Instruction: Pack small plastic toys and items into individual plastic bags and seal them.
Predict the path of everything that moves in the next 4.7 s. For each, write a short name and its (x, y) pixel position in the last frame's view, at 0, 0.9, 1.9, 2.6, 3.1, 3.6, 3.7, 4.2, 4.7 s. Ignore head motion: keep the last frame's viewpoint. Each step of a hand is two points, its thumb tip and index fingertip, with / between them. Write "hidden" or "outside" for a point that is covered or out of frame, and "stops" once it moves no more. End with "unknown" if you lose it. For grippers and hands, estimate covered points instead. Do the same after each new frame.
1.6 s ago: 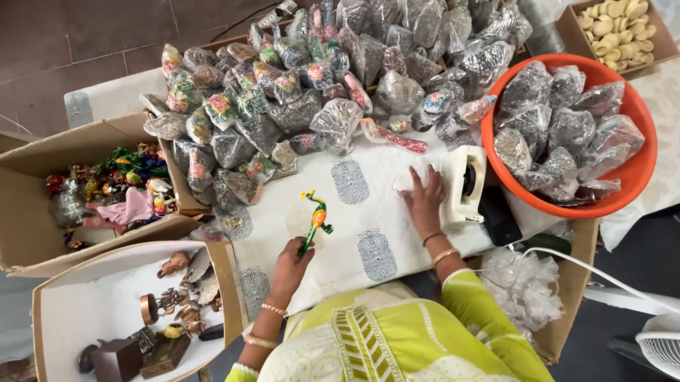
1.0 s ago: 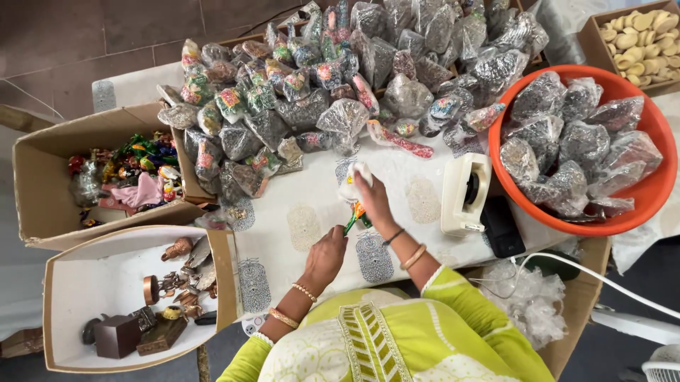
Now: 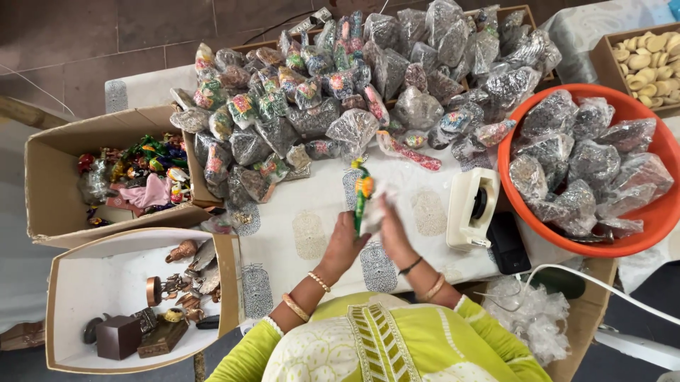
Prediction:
green and orange peacock figurine: (361, 195) (349, 227) (396, 218) (405, 217) (416, 204) (430, 221) (435, 224) (427, 203) (454, 210)
white wiping cloth: (375, 209) (364, 215) (364, 248) (394, 236) (437, 210) stops
left hand: (368, 235)/(354, 215) (344, 197)/(346, 199) (333, 198)/(337, 199) (367, 227)/(366, 225) (329, 202)/(326, 190) (313, 211)/(316, 191) (310, 211)/(314, 193) (299, 195)/(291, 188) (296, 215)/(290, 197)
right hand: (385, 197)/(376, 196) (372, 206)/(360, 207) (359, 259)/(357, 251) (389, 249)/(390, 255) (408, 244)/(428, 222) (470, 341)/(464, 347) (486, 341)/(482, 346) (463, 343)/(473, 331) (508, 347)/(511, 342)

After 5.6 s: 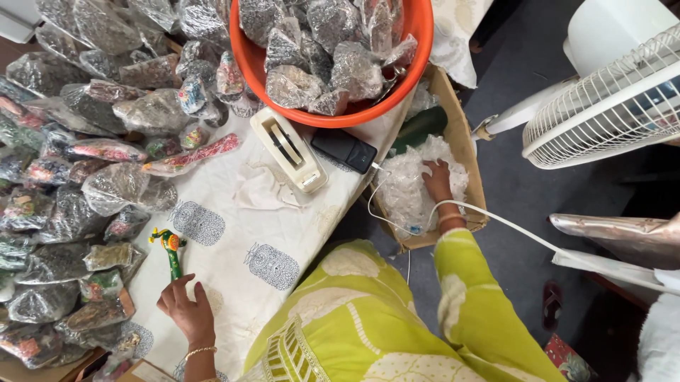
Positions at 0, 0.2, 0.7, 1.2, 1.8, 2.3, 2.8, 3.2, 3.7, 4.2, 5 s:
clear plastic bag: hidden hidden hidden hidden hidden hidden (377, 247) (354, 252) (336, 252) (394, 240) (387, 254)
left hand: (199, 285)/(192, 276) (200, 281)/(194, 272) (208, 273)/(206, 266) (206, 282)/(207, 275) (227, 270)/(229, 263) (367, 274)/(369, 251) (367, 255)/(367, 240) (340, 259)/(351, 250) (331, 253)/(332, 246) (388, 248)/(388, 234) (375, 258)/(389, 248)
right hand: (423, 174)/(424, 160) (422, 162)/(422, 154) (437, 182)/(437, 173) (427, 208)/(435, 195) (430, 200)/(439, 187) (428, 219)/(433, 214) (408, 236)/(410, 224) (400, 204)/(408, 193) (418, 204)/(433, 191) (428, 227)/(431, 220) (404, 208)/(407, 203)

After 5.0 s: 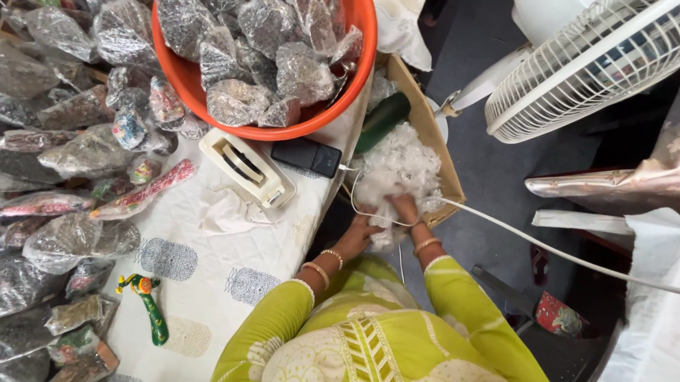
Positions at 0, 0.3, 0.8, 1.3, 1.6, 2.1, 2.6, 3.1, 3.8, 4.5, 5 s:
clear plastic bag: (382, 236) (383, 229) (366, 233) (225, 274) (182, 316) (189, 329) (179, 349) (187, 334) (188, 339) (177, 341) (188, 321)
left hand: (371, 242)/(383, 230) (370, 235)/(381, 222) (356, 231)/(368, 228) (200, 278)/(213, 257) (162, 329)/(171, 303) (171, 348)/(172, 328) (164, 370)/(161, 350) (173, 353)/(173, 334) (197, 340)/(190, 328) (168, 374)/(152, 377) (175, 362)/(172, 340)
right hand: (393, 187)/(396, 181) (395, 186)/(404, 189) (408, 184)/(406, 185) (379, 200)/(386, 175) (384, 196)/(392, 185) (386, 198)/(390, 182) (390, 196)/(383, 182) (383, 212)/(397, 212) (202, 351)/(179, 340) (186, 293)/(183, 291) (195, 282)/(193, 280)

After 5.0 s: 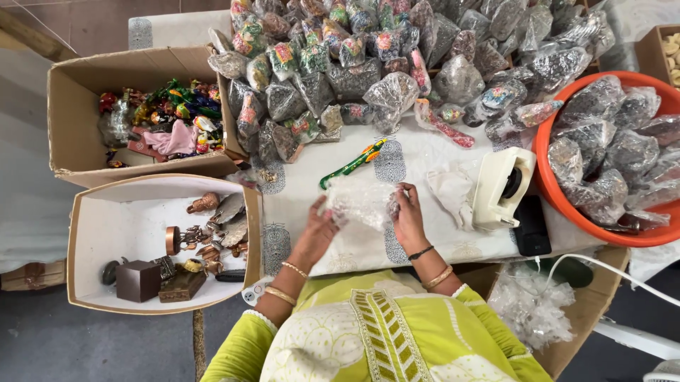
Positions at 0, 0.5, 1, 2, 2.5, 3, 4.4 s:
left hand: (330, 212)/(327, 196) (330, 213)/(322, 196) (350, 212)/(339, 193) (335, 217)/(342, 187) (347, 230)/(343, 193) (346, 233)/(343, 192) (349, 219)/(345, 216)
right hand: (398, 190)/(397, 187) (406, 186)/(405, 186) (398, 189)/(397, 192) (411, 196)/(417, 196) (371, 217)/(372, 198) (399, 197)/(402, 189) (374, 216)/(375, 216)

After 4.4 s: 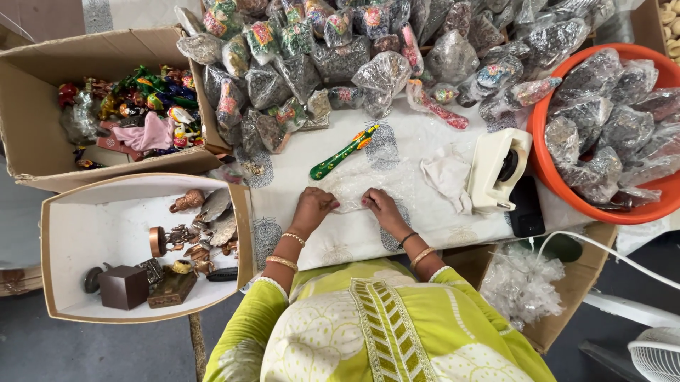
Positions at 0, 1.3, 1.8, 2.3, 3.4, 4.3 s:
clear plastic bag: (351, 192) (365, 193) (364, 181) (368, 184) (368, 187) (355, 189)
left hand: (338, 205)/(334, 202) (345, 224)/(349, 190) (343, 224)/(358, 204) (341, 213)/(343, 182) (338, 211)/(341, 177) (336, 177)/(336, 167)
right hand: (364, 201)/(365, 201) (382, 217)/(386, 211) (374, 177)/(377, 160) (377, 179)/(389, 148) (395, 181)/(397, 172) (367, 207)/(365, 178)

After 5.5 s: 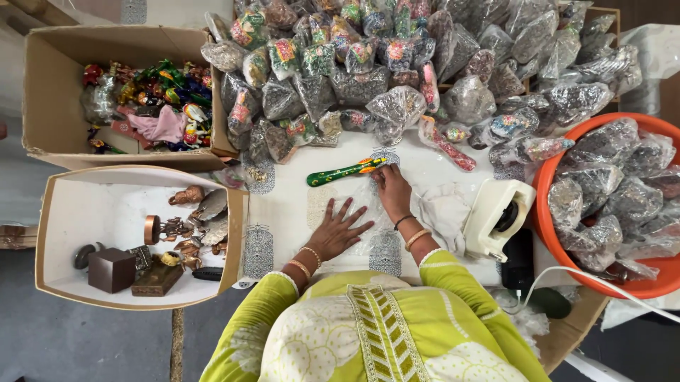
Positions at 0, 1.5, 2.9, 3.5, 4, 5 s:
clear plastic bag: (358, 202) (351, 216) stops
left hand: (361, 240)/(374, 222) (336, 185)/(335, 185) (336, 247)/(341, 232) (334, 221)/(336, 216) (347, 226)/(348, 211) (338, 215)/(338, 216)
right hand: (374, 175)/(378, 174) (357, 217)/(370, 188) (356, 230)/(355, 230) (358, 218)/(356, 218) stops

